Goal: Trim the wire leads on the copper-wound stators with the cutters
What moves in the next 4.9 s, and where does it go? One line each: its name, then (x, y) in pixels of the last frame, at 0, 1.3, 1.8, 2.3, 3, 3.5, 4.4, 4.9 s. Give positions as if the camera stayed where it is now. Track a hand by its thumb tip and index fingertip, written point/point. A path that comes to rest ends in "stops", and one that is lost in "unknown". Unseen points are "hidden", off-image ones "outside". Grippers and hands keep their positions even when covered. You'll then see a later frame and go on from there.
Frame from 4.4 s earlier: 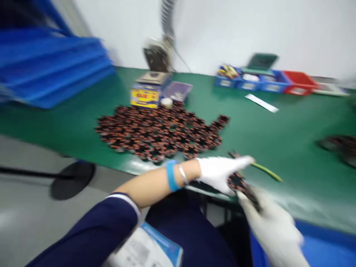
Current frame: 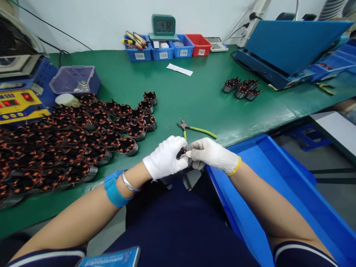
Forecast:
green-handled cutters: (190, 131) (190, 131) (190, 131) (190, 131) (190, 131) (199, 125) (191, 150) (191, 139)
copper-wound stator: (182, 154) hidden hidden (185, 154) (175, 141) (169, 136) (169, 137) (171, 138)

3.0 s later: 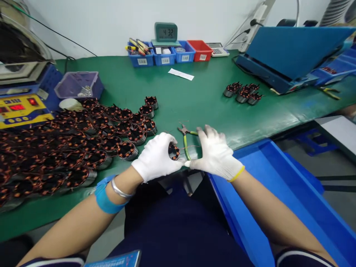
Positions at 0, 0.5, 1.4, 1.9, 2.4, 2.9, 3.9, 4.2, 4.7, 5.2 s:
green-handled cutters: (187, 137) (202, 133) (191, 165) (192, 150) (195, 130) stops
copper-wound stator: (174, 151) (167, 145) (167, 146) (168, 147) (165, 145) (242, 109) (247, 107) stops
copper-wound stator: (149, 128) (149, 128) (149, 128) (150, 128) (151, 129) (181, 145) (177, 145) (182, 147) (181, 146) (179, 148)
left hand: (179, 157)/(174, 144) (173, 147)/(171, 147) (175, 143)/(174, 147) (164, 134)/(163, 123) (153, 133)/(151, 130) (177, 153)/(179, 146) (180, 155)/(178, 122) (179, 156)/(179, 124) (187, 155)/(174, 123) (183, 160)/(167, 117)
right hand: (190, 157)/(202, 128) (207, 140)/(208, 135) (186, 174)/(179, 163) (194, 158)/(191, 142) (162, 156)/(166, 147) (228, 112)/(238, 106) (180, 154)/(174, 152) (195, 150)/(193, 151) (196, 142)/(196, 143) (181, 143)/(181, 136)

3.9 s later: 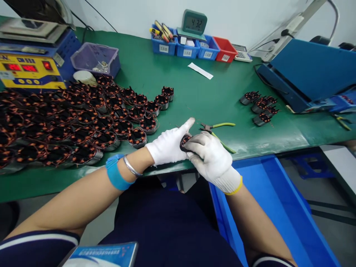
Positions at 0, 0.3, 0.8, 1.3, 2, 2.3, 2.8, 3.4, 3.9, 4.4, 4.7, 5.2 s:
copper-wound stator: (186, 142) (189, 145) (189, 144) (187, 145) (189, 149) (190, 152) (189, 151) (190, 155) (190, 156) (191, 156) (191, 155) (191, 153)
left hand: (189, 152)/(193, 119) (188, 154)/(194, 121) (197, 154)/(189, 120) (192, 158)/(184, 112) (190, 159)/(194, 120) (192, 162)/(197, 126) (194, 164)/(194, 143) (196, 161)/(195, 155) (196, 158)/(195, 157) (195, 156)/(194, 158) (195, 157)/(195, 156) (201, 151)/(194, 126)
right hand: (191, 151)/(185, 148) (206, 151)/(203, 152) (208, 144)/(206, 144) (193, 142)/(193, 134) (195, 143)/(198, 142) (207, 156)/(208, 154) (198, 161)/(194, 157) (199, 157)/(199, 161) (204, 155)/(204, 164) (196, 156)/(197, 160) (194, 156)/(199, 162) (198, 158)/(200, 163)

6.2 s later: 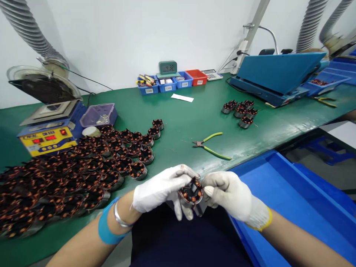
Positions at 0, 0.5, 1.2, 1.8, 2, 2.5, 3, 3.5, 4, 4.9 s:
green-handled cutters: (209, 145) (209, 145) (209, 145) (209, 145) (209, 144) (212, 146) (202, 173) (199, 175) (194, 158) (215, 148)
copper-wound stator: (191, 191) (192, 186) (187, 168) (180, 164) (175, 159) (174, 158) (173, 158) (176, 159) (255, 121) (255, 121)
left hand: (194, 178)/(198, 183) (198, 175)/(198, 173) (191, 174)/(189, 158) (185, 168)/(181, 155) (179, 161)/(177, 158) (178, 157)/(177, 159) (181, 158)/(180, 160) (180, 158)/(180, 161) (163, 146)/(161, 135) (156, 155)/(150, 156)
right hand: (201, 189)/(209, 198) (207, 191)/(211, 198) (202, 172)/(201, 159) (214, 158)/(211, 129) (214, 155)/(212, 133) (217, 148)/(217, 143) (199, 183)/(190, 174) (196, 185)/(192, 177) (190, 167)/(193, 148) (206, 146)/(210, 132)

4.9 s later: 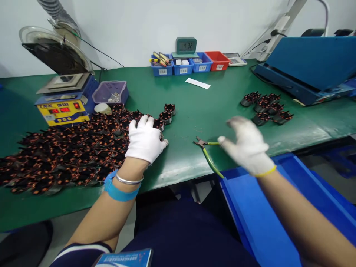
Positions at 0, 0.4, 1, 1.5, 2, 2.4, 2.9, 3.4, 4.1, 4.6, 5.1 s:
copper-wound stator: (159, 136) (193, 155) (196, 157) (192, 155) (192, 156) (191, 158) (190, 159) (191, 160) (192, 158) (195, 162) (195, 164)
left hand: (166, 141)/(159, 140) (185, 160)/(189, 157) (203, 163)/(196, 135) (201, 159)/(188, 133) (198, 165)/(192, 130) (196, 171)/(197, 133) (198, 173)/(192, 156) (199, 172)/(191, 158) (203, 168)/(200, 150) (198, 163)/(200, 161) (199, 163)/(199, 163)
right hand: (220, 138)/(226, 123) (211, 158)/(213, 143) (207, 151)/(208, 155) (201, 159)/(203, 164) (196, 149)/(193, 137) (204, 166)/(214, 138) (202, 168)/(197, 148) (197, 168)/(195, 156) (203, 161)/(200, 166) (209, 159)/(210, 169) (214, 158)/(213, 160)

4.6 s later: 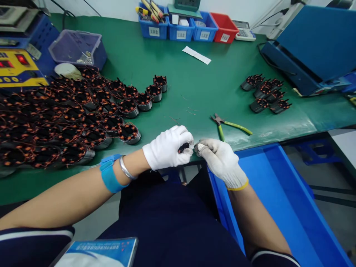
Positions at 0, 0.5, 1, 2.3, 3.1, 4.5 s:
copper-wound stator: (184, 148) (184, 149) (184, 147) (192, 157) (194, 158) (176, 133)
right hand: (200, 145)/(200, 155) (206, 144)/(204, 146) (186, 150)/(192, 153) (204, 166)/(204, 175) (208, 163)/(205, 175) (225, 132)/(229, 124)

